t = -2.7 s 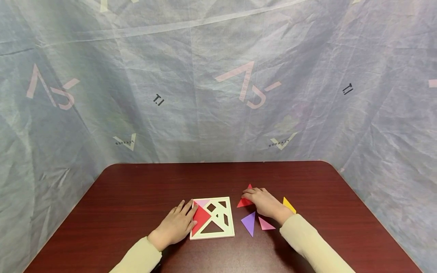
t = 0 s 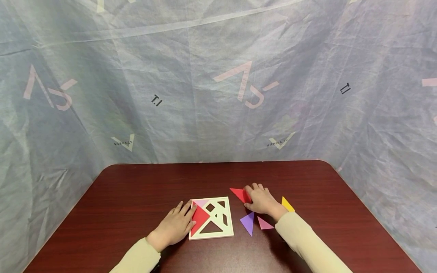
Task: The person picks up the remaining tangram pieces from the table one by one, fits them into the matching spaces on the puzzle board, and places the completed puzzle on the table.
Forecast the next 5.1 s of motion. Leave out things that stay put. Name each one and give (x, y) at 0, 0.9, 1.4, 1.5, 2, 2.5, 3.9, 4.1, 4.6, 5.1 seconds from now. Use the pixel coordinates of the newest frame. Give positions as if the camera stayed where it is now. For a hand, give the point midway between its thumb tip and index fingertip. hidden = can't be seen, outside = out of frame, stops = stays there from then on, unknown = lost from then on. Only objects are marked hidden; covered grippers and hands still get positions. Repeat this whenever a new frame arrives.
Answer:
large red triangle tangram piece: (242, 195) (243, 196) (243, 196) (243, 196) (244, 196) (244, 195) (225, 208) (223, 212) (215, 219) (213, 222)
right hand: (246, 198) (246, 199) (245, 193) (246, 192) (247, 191) (248, 188) (227, 199) (224, 202) (217, 209) (213, 212)

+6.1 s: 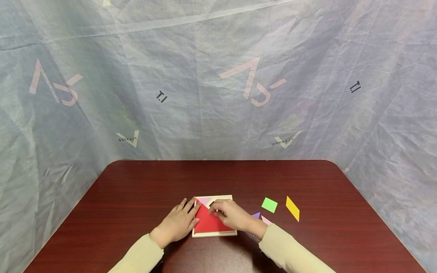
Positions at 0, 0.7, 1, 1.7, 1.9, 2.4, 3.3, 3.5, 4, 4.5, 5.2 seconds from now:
right hand: (213, 214) (214, 216) (214, 218) (213, 221) (215, 222) (214, 224) (216, 225) (216, 226) (218, 221) (227, 213) (240, 209)

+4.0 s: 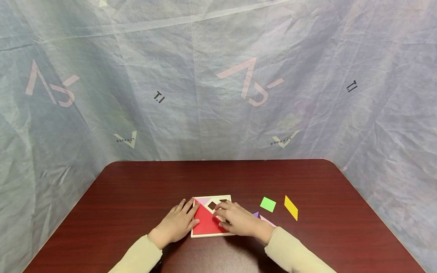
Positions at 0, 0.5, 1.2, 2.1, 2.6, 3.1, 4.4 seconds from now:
right hand: (217, 221) (226, 213) (239, 209) (256, 206) (274, 200) (284, 201) (288, 203)

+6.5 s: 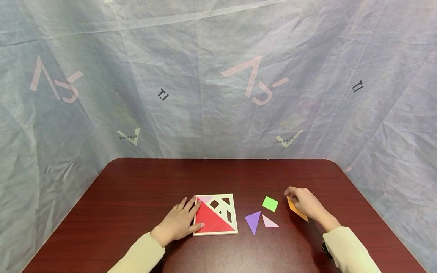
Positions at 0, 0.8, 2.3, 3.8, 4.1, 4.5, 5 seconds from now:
yellow parallelogram tangram piece: (296, 209) (292, 205) (279, 197) hidden (248, 197) (242, 198) (235, 203)
right hand: (290, 197) (288, 196) (276, 196) (257, 197) (252, 199) (246, 203) (241, 206)

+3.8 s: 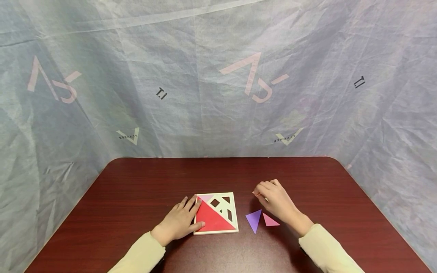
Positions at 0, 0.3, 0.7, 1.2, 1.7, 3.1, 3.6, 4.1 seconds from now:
yellow parallelogram tangram piece: hidden (248, 196) (242, 197) (235, 202) (231, 208) (229, 214) stops
right hand: (258, 196) (252, 198) (247, 202) (241, 205) (239, 211) (232, 223) (235, 227) (234, 228)

